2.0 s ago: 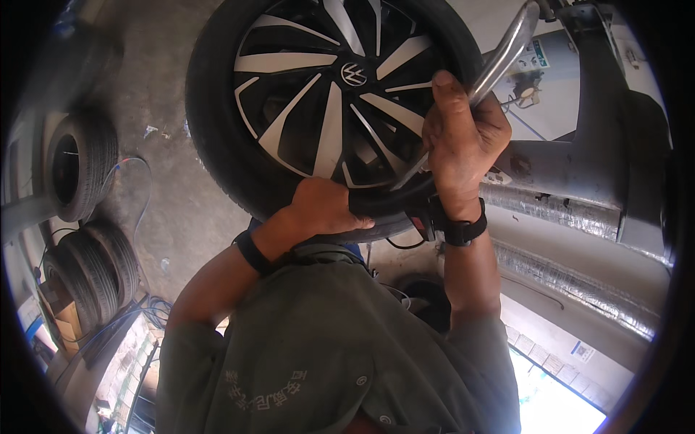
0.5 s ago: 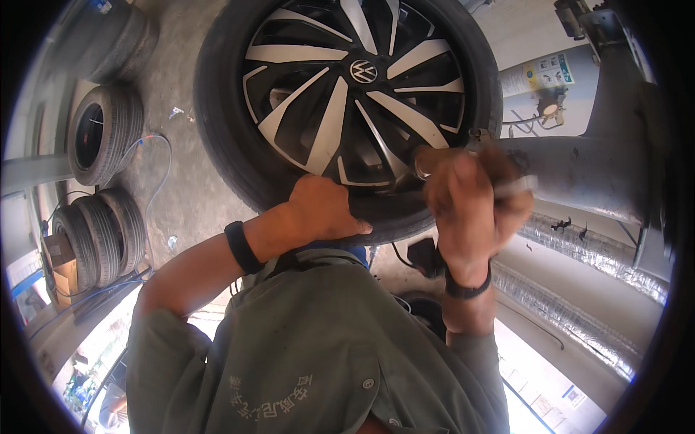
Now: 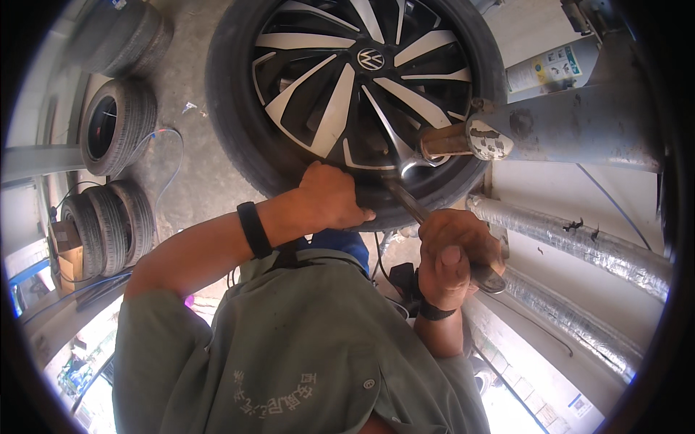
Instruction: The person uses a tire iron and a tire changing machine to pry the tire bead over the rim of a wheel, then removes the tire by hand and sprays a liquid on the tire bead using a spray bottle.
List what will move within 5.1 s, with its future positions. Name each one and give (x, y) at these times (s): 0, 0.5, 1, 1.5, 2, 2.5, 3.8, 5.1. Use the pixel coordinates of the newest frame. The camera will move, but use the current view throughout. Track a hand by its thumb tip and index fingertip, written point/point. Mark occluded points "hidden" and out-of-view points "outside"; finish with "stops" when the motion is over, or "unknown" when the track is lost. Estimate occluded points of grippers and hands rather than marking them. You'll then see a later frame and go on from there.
steel tire iron: (434, 228) (442, 203) (443, 199) (430, 213) (392, 189) (408, 179) (427, 219) (407, 207)
black rubber tire: (356, 81) (356, 81) (356, 81) (356, 81) (360, 80) (359, 83) (341, 74) (362, 95)
left hand: (367, 217)/(334, 195) (377, 225)/(338, 198) (379, 215)/(348, 197) (449, 193)/(426, 205) (431, 183)/(403, 197) (441, 177)/(418, 196) (298, 216)/(292, 179) outside/(341, 3)
right hand: (438, 245)/(438, 253) (473, 197)/(453, 213) (477, 177)/(463, 217) (415, 206)/(435, 185) (415, 170)/(404, 160) (415, 178)/(405, 174) (489, 225)/(459, 248) (461, 269)/(424, 268)

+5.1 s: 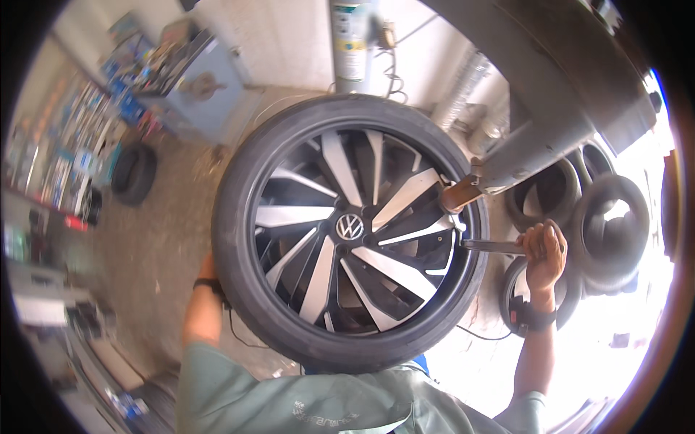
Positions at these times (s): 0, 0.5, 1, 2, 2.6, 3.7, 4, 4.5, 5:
steel tire iron: (505, 247) (511, 242) (516, 230) (521, 237) (516, 234) (535, 243) (535, 238) (530, 217) (500, 219)
black rubber tire: (350, 231) (345, 241) (322, 230) (411, 257) (381, 241) (410, 269) (404, 264) (445, 254) (335, 228)
left hand: (226, 216)/(243, 223) (227, 204)/(244, 212) (251, 181)/(264, 189) (471, 319)/(460, 296) (469, 260)/(451, 278) (495, 255)/(472, 281) (494, 252)/(472, 277) (507, 210)/(503, 220) (493, 203)/(497, 229)
right hand: (554, 225)/(543, 246) (558, 215)/(552, 238) (532, 200)/(527, 219) (533, 209)/(527, 226) (513, 235)/(512, 237) (541, 211)/(546, 228) (532, 217)/(543, 231) (525, 235)/(537, 230) (444, 183)/(435, 195)

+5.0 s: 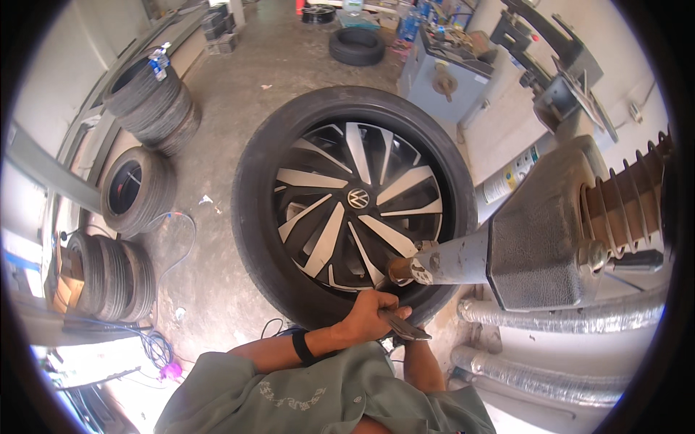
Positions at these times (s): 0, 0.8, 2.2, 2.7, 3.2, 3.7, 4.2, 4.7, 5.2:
steel tire iron: (395, 321) (421, 246) (376, 243) (407, 263) (407, 280) (404, 288) (413, 258) (435, 240) (438, 132)
black rubber tire: (354, 206) (355, 213) (307, 175) (332, 174) (353, 186) (360, 205) (361, 207) (360, 224) (353, 222)
left hand: (409, 309)/(384, 321) (422, 261)/(408, 262) (249, 94)/(250, 103) (297, 106)/(304, 114) (277, 105)/(297, 114) (401, 105)/(389, 123) (434, 162)/(427, 177) (438, 204)/(430, 213) (436, 204)/(427, 210)
right hand: (417, 296)/(404, 292) (420, 289)/(412, 283) (453, 178)/(461, 194) (539, 218)/(503, 248) (551, 272)/(529, 295) (531, 312)/(527, 346) (526, 283)/(533, 310) (520, 279)/(500, 268) (449, 135)/(434, 136)

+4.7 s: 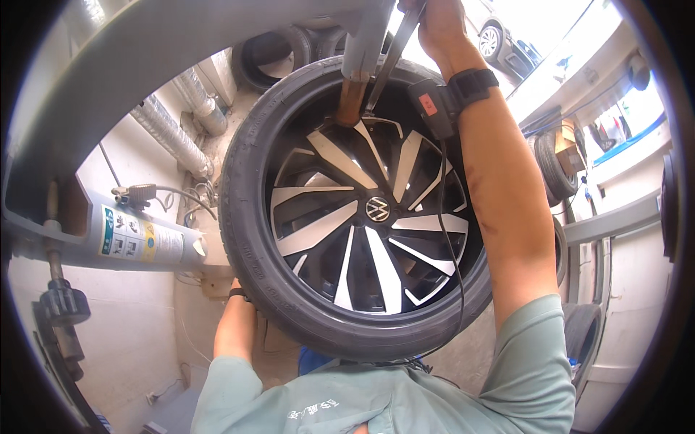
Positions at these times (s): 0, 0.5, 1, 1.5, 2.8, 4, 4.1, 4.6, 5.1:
steel tire iron: (395, 52) (379, 156) (383, 195) (378, 191) (372, 203) (381, 221) (375, 224) (378, 219) (373, 205)
black rubber tire: (358, 208) (368, 210) (370, 204) (371, 209) (371, 209) (371, 209) (371, 209) (372, 216) (384, 209)
left hand: (255, 234)/(265, 228) (256, 237)/(266, 234) (251, 248)/(261, 246) (274, 269)/(266, 260) (387, 294)/(367, 303) (377, 277)/(356, 278) (377, 277)/(355, 277) (378, 285)/(352, 282) (362, 290)/(339, 283)
right hand: outside (378, 126)/(378, 160) (362, 262)/(375, 279) (351, 278)/(353, 279) (373, 108)/(372, 99) unknown

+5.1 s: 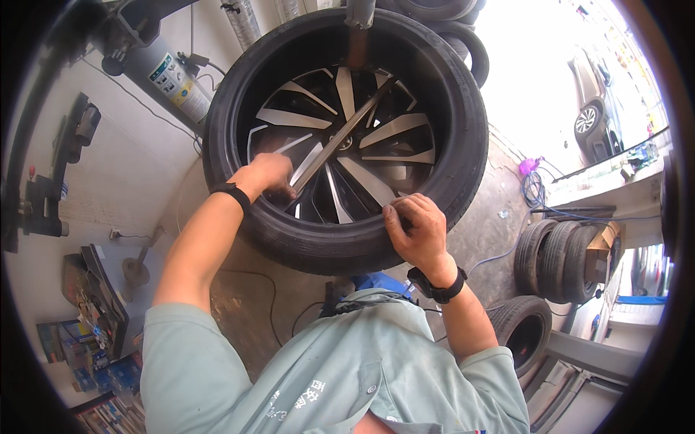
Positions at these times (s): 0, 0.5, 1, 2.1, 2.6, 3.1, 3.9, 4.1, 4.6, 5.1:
steel tire iron: (341, 136) (337, 138) (341, 140) (329, 155) (328, 155) (304, 145) (303, 102) (261, 53) (50, 143) (125, 414)
black rubber tire: (345, 141) (345, 137) (345, 137) (345, 137) (345, 137) (345, 137) (345, 137) (345, 137) (310, 115) (304, 99)
left hand: (292, 197)/(281, 182) (277, 186)/(266, 167) (265, 179)/(257, 162) (276, 147)/(267, 145) (330, 165)/(326, 148) (333, 168)/(339, 162) (296, 99)/(300, 96) (274, 64)/(275, 65) unknown
right hand: (389, 208)/(395, 211) (372, 251)/(374, 256) (481, 257)/(473, 264) (492, 232)/(483, 242) (482, 221)/(476, 232) (464, 226)/(462, 234) (469, 226)/(463, 238) (469, 210)/(466, 222) (381, 105)/(381, 74) (258, 111)/(291, 106)

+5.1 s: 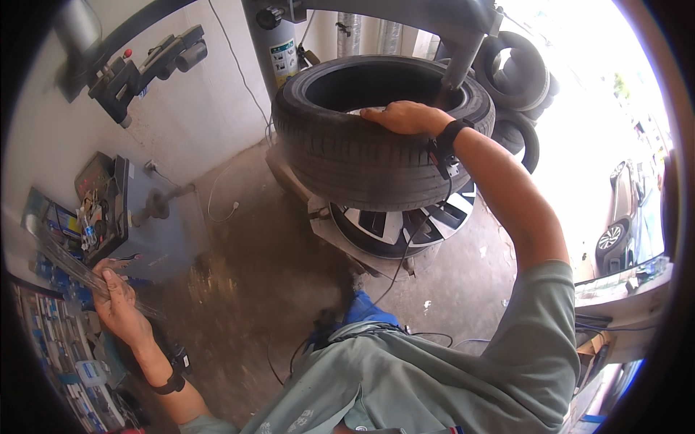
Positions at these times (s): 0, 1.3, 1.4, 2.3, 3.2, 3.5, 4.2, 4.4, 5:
steel tire iron: (92, 280) (350, 131) (354, 135) (332, 151) (321, 145) (318, 146) (308, 155) (308, 153) (329, 172)
black rubber tire: (382, 128) (388, 154) (389, 155) (390, 162) (397, 163) (396, 163) (388, 163) (387, 163) (387, 156)
left hand: (99, 270)/(108, 262) (349, 141)/(347, 132) (349, 144)/(350, 132) (336, 151)/(330, 156) (333, 145)/(324, 159) (329, 147)/(323, 159) (323, 153)/(316, 168) (325, 153)/(317, 169) (339, 164)/(331, 175)
right hand: (364, 112)/(381, 122) (434, 231)/(428, 193) (438, 228)/(429, 194) (502, 190)/(499, 175) (515, 170)/(511, 162) (516, 162)/(511, 151) (511, 170)/(499, 158) (511, 171)/(500, 158) (514, 157)/(507, 147)

